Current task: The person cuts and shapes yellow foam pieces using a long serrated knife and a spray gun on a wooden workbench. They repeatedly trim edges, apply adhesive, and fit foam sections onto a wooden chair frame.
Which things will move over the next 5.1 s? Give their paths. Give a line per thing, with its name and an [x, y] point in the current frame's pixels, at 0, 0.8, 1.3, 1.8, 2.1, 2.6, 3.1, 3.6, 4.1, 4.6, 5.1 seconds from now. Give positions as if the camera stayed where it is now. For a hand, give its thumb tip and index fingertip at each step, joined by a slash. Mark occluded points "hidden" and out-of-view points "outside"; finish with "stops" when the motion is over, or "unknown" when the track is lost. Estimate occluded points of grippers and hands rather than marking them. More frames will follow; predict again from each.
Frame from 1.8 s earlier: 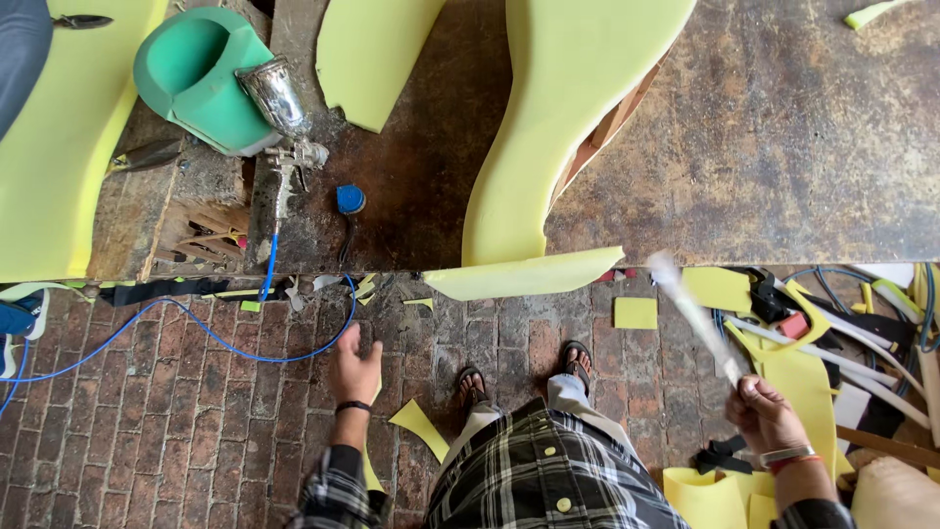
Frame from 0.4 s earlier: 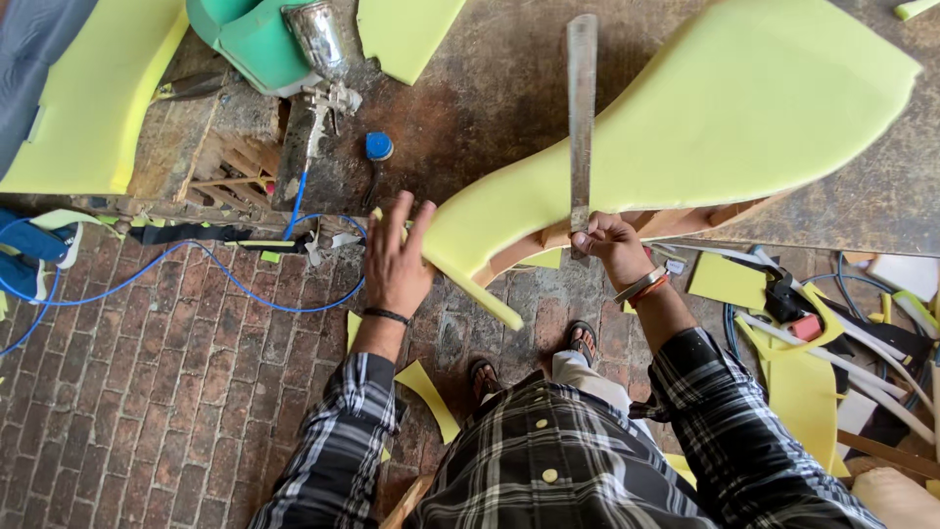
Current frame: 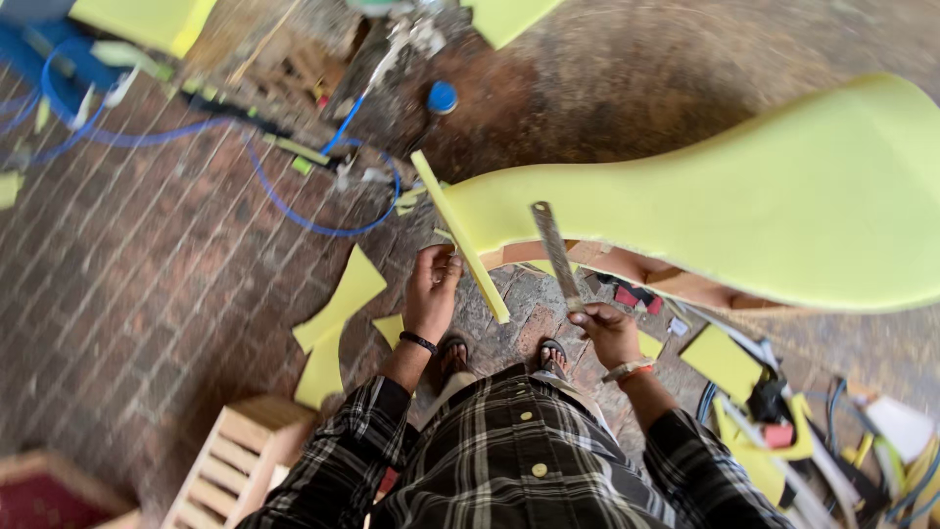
long serrated knife: [557, 257] [440, 231] [477, 257] [475, 259] [477, 259] [498, 268] [492, 192] [746, 52] [891, 10] outside outside
foam-covered curved wooden frame: [734, 206] [734, 206] [734, 206] [734, 206] [734, 206] [734, 206] [734, 206] [698, 219] [730, 222] [806, 166] [932, 273]
small rectangular yellow foam offcut: hidden [463, 280] [457, 274] [454, 283] [453, 290] [438, 307] [254, 274] [256, 340] stops
left hand: [461, 259]/[452, 251] [465, 274]/[448, 290] [455, 279]/[445, 291] [449, 294]/[439, 308] [445, 303]/[437, 318] [426, 339]/[418, 353] [363, 304]/[363, 295] [437, 211]/[433, 191] [462, 208]/[468, 203] [507, 148]/[516, 152] [627, 164]/[664, 177]
right hand: [572, 311]/[571, 307] [479, 250]/[479, 247] [491, 260]/[495, 253] [497, 265]/[503, 260] [496, 262]/[498, 254] [522, 264]/[525, 258] [516, 274]/[516, 273] [768, 111]/[781, 109] [915, 72]/[924, 72] outside outside

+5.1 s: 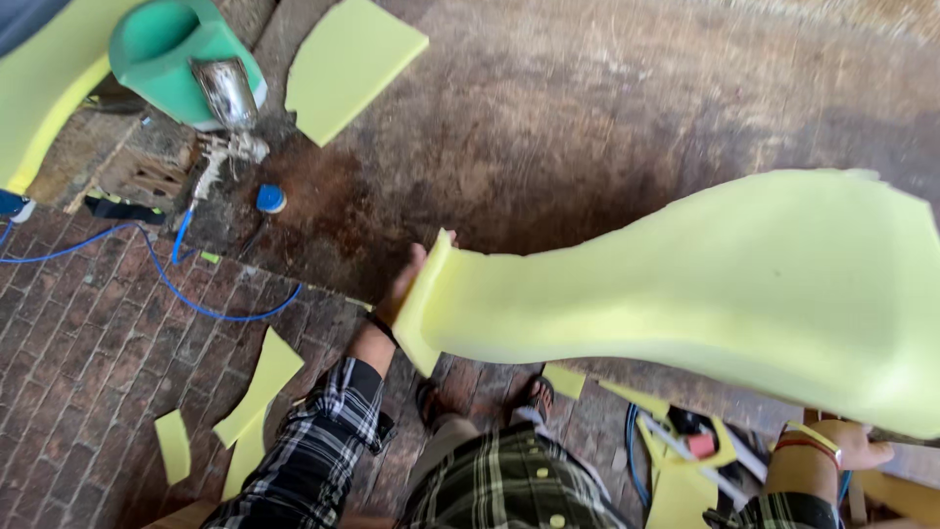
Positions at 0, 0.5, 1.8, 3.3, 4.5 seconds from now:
long serrated knife: [734, 175] [622, 313] [489, 333] [472, 377] [459, 390]
foam-covered curved wooden frame: [720, 287] [709, 331] [669, 327] stops
U-shaped yellow foam offcut: hidden hidden [419, 341] [412, 334] [393, 348]
left hand: [411, 245]/[458, 246] [428, 325]/[465, 329] [429, 307]/[418, 304] [404, 347]/[393, 340] [389, 364]/[379, 357]
right hand: [907, 436]/[881, 398] [641, 423]/[640, 409] [574, 377]/[558, 354] [542, 406]/[527, 386] [514, 404]/[491, 391]

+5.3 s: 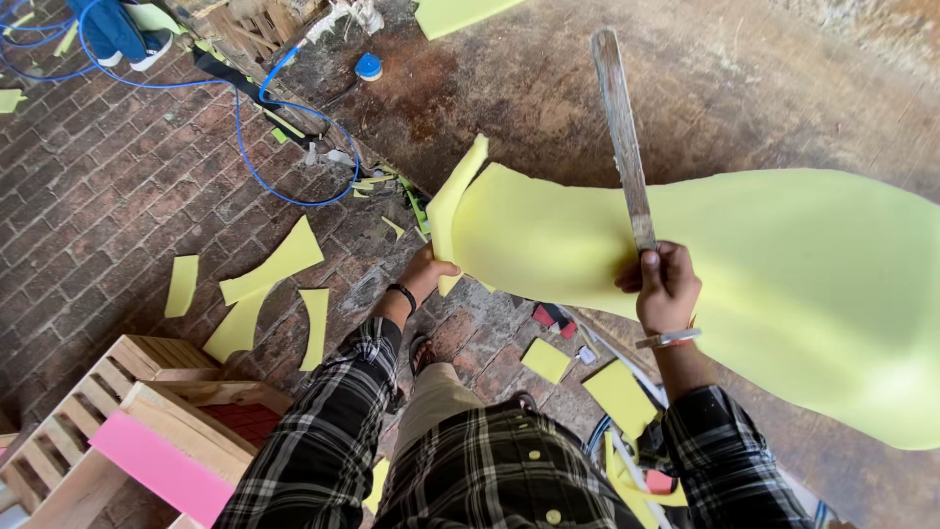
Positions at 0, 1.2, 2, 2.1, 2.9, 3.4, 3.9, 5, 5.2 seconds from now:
long serrated knife: [624, 144] [515, 170] [501, 177] [507, 179] [515, 206] [495, 212] [513, 222] [560, 242] [543, 257]
foam-covered curved wooden frame: [734, 279] [667, 160] stops
U-shaped yellow foam offcut: [448, 206] [444, 175] [441, 174] [444, 173] [437, 174] [421, 182] [413, 194] [399, 218] [359, 217]
left hand: [460, 268]/[465, 245] [445, 172]/[438, 178] [451, 203]/[439, 203] [450, 202]/[437, 201] [448, 212]/[435, 206] [443, 230]/[428, 226] [443, 238]/[428, 234] [427, 262]/[414, 257] [379, 266]/[343, 264]
right hand: [648, 250]/[646, 250] [576, 167]/[565, 166] [562, 165]/[549, 169] [562, 169]/[548, 171] [557, 195]/[549, 197] [554, 198]/[535, 198] [572, 207]/[547, 212] [626, 245]/[607, 242] [620, 247]/[613, 239]

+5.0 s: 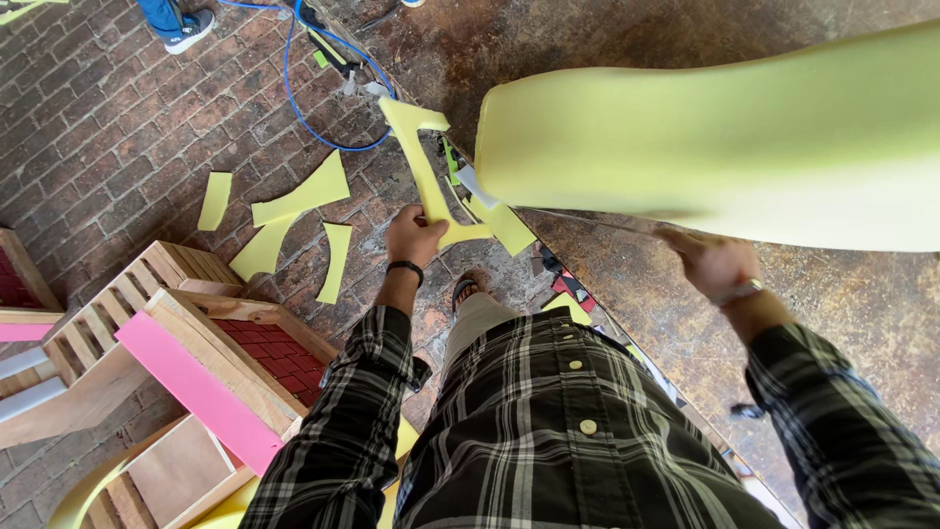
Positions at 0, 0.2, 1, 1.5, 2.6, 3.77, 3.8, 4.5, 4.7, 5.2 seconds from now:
long serrated knife: [595, 220] [572, 235] [610, 75] [621, 74] [891, 58] outside outside [902, 136] [893, 158] [724, 220]
foam-covered curved wooden frame: [749, 150] [749, 150] [742, 149] [733, 147] [817, 215] [858, 229] [858, 229] [774, 228] [770, 236] [623, 251]
U-shaped yellow foam offcut: [420, 169] [382, 167] [447, 225] stops
left hand: [446, 221]/[433, 212] [395, 217]/[358, 209] [512, 152]/[495, 139] [515, 157]/[498, 154] [586, 255]/[579, 173] [552, 255]/[584, 207] [549, 236]/[585, 194] [703, 320]/[675, 250] [694, 329]/[669, 274] [541, 236]/[565, 180]
right hand: [669, 236]/[648, 229] [661, 238]/[655, 228] [652, 141]/[647, 141] [658, 149]/[651, 150] [849, 207]/[849, 203] outside outside outside outside/[937, 253] [707, 346]/[694, 345]

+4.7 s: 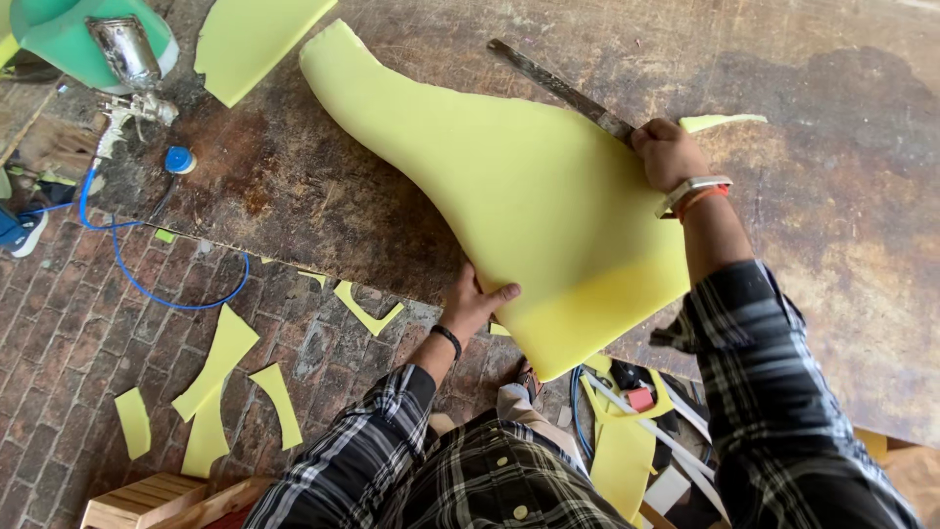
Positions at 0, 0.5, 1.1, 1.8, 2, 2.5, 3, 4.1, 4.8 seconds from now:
long serrated knife: [562, 93] [486, 199] [533, 308] [567, 446] [537, 431] [496, 405] [428, 361] [322, 304] [445, 313]
foam-covered curved wooden frame: [521, 191] [411, 282] [434, 309] [408, 289] stops
long yellow foam strip offcut: hidden hidden hidden [401, 393] [389, 391] [397, 384] [397, 361] [387, 361] [316, 308]
left hand: [519, 287]/[495, 253] [374, 288]/[368, 235] [428, 347]/[389, 294] [470, 396]/[460, 386] [479, 393]/[478, 393] [485, 388]/[478, 391] [478, 386]/[467, 381] [357, 349]/[380, 352] [315, 322]/[308, 317]
right hand: [631, 129]/[633, 136] [539, 293]/[532, 297] [630, 392]/[624, 386] [627, 442]/[620, 437] [586, 427]/[576, 421] [521, 388]/[523, 385] [442, 334]/[438, 332] [330, 272]/[326, 274] [476, 395]/[473, 384]

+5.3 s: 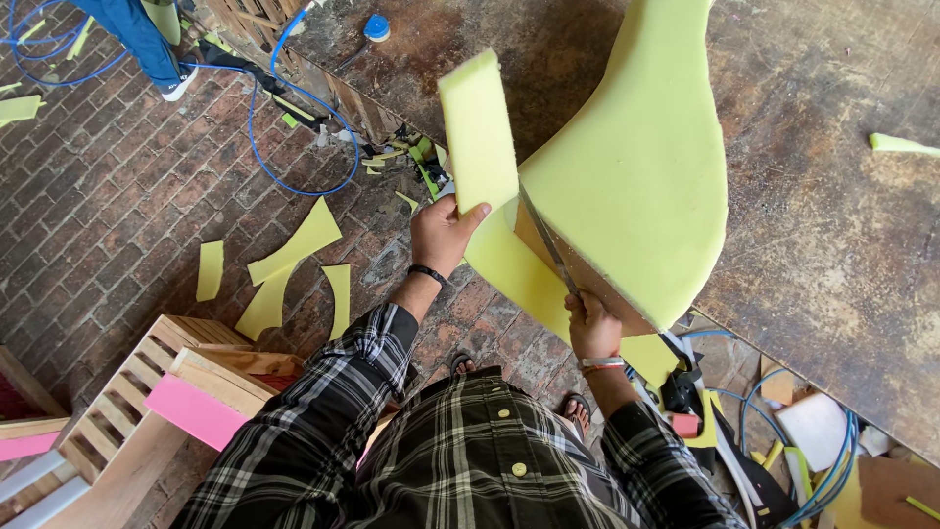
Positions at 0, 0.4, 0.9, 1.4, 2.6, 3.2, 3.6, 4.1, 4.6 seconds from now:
long serrated knife: [548, 242] [556, 255] [553, 251] [547, 241] [555, 270] [603, 327] [632, 360] [637, 376] [645, 383]
long yellow foam strip offcut: [488, 198] [481, 200] [472, 199] [468, 191] [451, 216] [491, 264] [491, 266] [485, 270] [482, 269]
left hand: [486, 206]/[479, 202] [479, 205]/[473, 201] [467, 199]/[461, 199] [476, 212]/[464, 207] [500, 272]/[491, 263] [495, 278]/[485, 273] [491, 278]/[480, 274] [486, 280]/[475, 272] [484, 280]/[472, 273]
right hand: [569, 288]/[572, 285] [572, 285]/[577, 280] [573, 289]/[577, 287] [580, 293]/[586, 297] [589, 315]/[596, 325] [633, 362]/[636, 367] [657, 391]/[658, 400] [666, 407]/[667, 412] [682, 420]/[684, 427]

